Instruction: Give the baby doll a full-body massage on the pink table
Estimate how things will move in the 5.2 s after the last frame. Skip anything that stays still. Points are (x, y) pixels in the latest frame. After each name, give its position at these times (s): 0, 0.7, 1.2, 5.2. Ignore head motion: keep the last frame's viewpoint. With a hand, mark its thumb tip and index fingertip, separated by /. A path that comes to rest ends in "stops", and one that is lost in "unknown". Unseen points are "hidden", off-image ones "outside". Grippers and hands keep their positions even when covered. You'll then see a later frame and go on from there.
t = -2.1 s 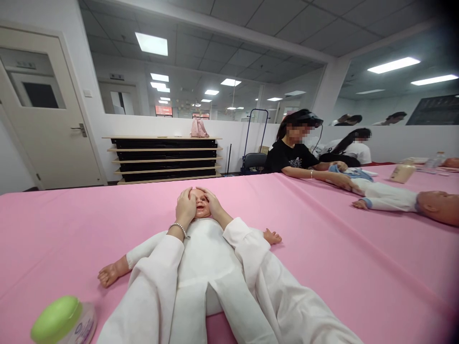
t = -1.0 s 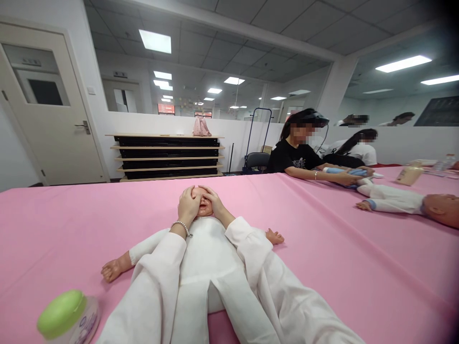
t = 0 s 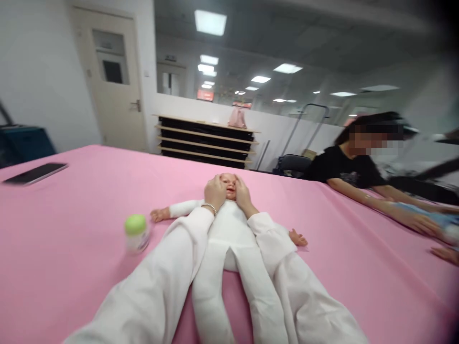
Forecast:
left hand: (223, 181)/(224, 177) (232, 194)/(225, 176) (231, 193)/(225, 176) unknown

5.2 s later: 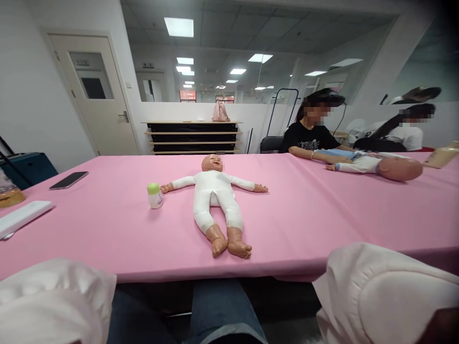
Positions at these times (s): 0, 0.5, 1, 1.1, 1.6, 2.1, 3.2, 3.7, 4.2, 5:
small lotion bottle with green cap: (155, 196) (155, 196) (155, 196) (155, 196) (153, 195) (156, 195) (203, 184) (202, 193) (183, 191) (165, 190)

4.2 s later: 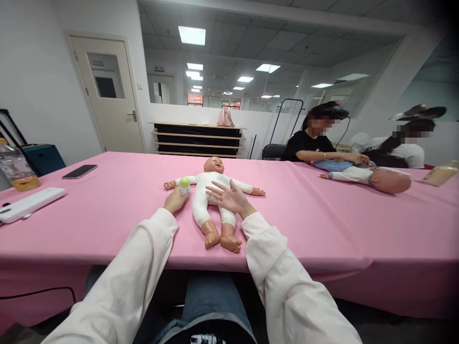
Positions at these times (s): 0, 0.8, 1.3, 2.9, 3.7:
small lotion bottle with green cap: (184, 188) (168, 187) stops
left hand: (190, 194)/(183, 186) (174, 187)/(159, 182) (209, 202)/(213, 194) (221, 189)/(228, 192) (223, 196)/(233, 195)
right hand: (229, 178)/(211, 182) (232, 179)/(225, 175) (212, 200)/(205, 192) (201, 180)/(200, 183) (206, 179)/(203, 180)

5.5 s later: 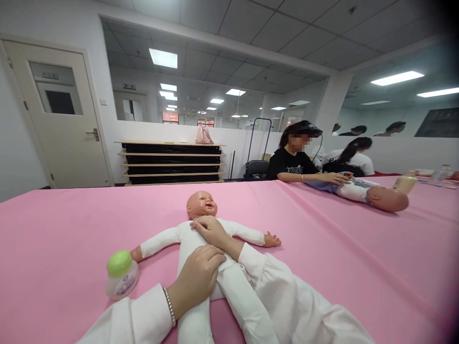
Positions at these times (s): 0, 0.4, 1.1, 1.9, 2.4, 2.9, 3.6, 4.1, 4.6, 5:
left hand: (214, 263)/(227, 263) (220, 271)/(233, 273) (217, 268)/(228, 275) (219, 271)/(233, 273) (221, 277)/(236, 275) (216, 269)/(225, 274) (202, 240)/(201, 226) (176, 230)/(170, 217) (164, 250)/(160, 235) (198, 300)/(198, 263)
right hand: (194, 222)/(190, 230) (189, 236)/(184, 241) (188, 236)/(184, 241) (190, 227)/(182, 236) (192, 227)/(190, 242) (188, 238)/(191, 243) (199, 227)/(191, 220) (222, 230)/(226, 219) (260, 250)/(258, 231) (220, 277)/(216, 248)

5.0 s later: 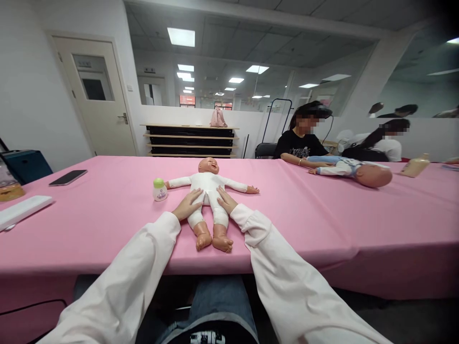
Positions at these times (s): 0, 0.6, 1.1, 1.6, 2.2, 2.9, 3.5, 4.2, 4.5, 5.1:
left hand: (201, 202)/(203, 191) (204, 205)/(205, 193) (192, 194)/(200, 196) (194, 201)/(192, 190) (196, 199)/(203, 202) (201, 209)/(199, 193) (189, 192)/(198, 197) (202, 208)/(203, 195) (201, 205)/(207, 208) (202, 201)/(201, 207)
right hand: (215, 199)/(215, 189) (211, 209)/(206, 200) (217, 198)/(211, 205) (211, 201)/(212, 189) (211, 208)/(204, 210) (214, 200)/(209, 192) (232, 189)/(216, 200) (212, 203)/(207, 195) (212, 207)/(208, 209) (220, 193)/(218, 190)

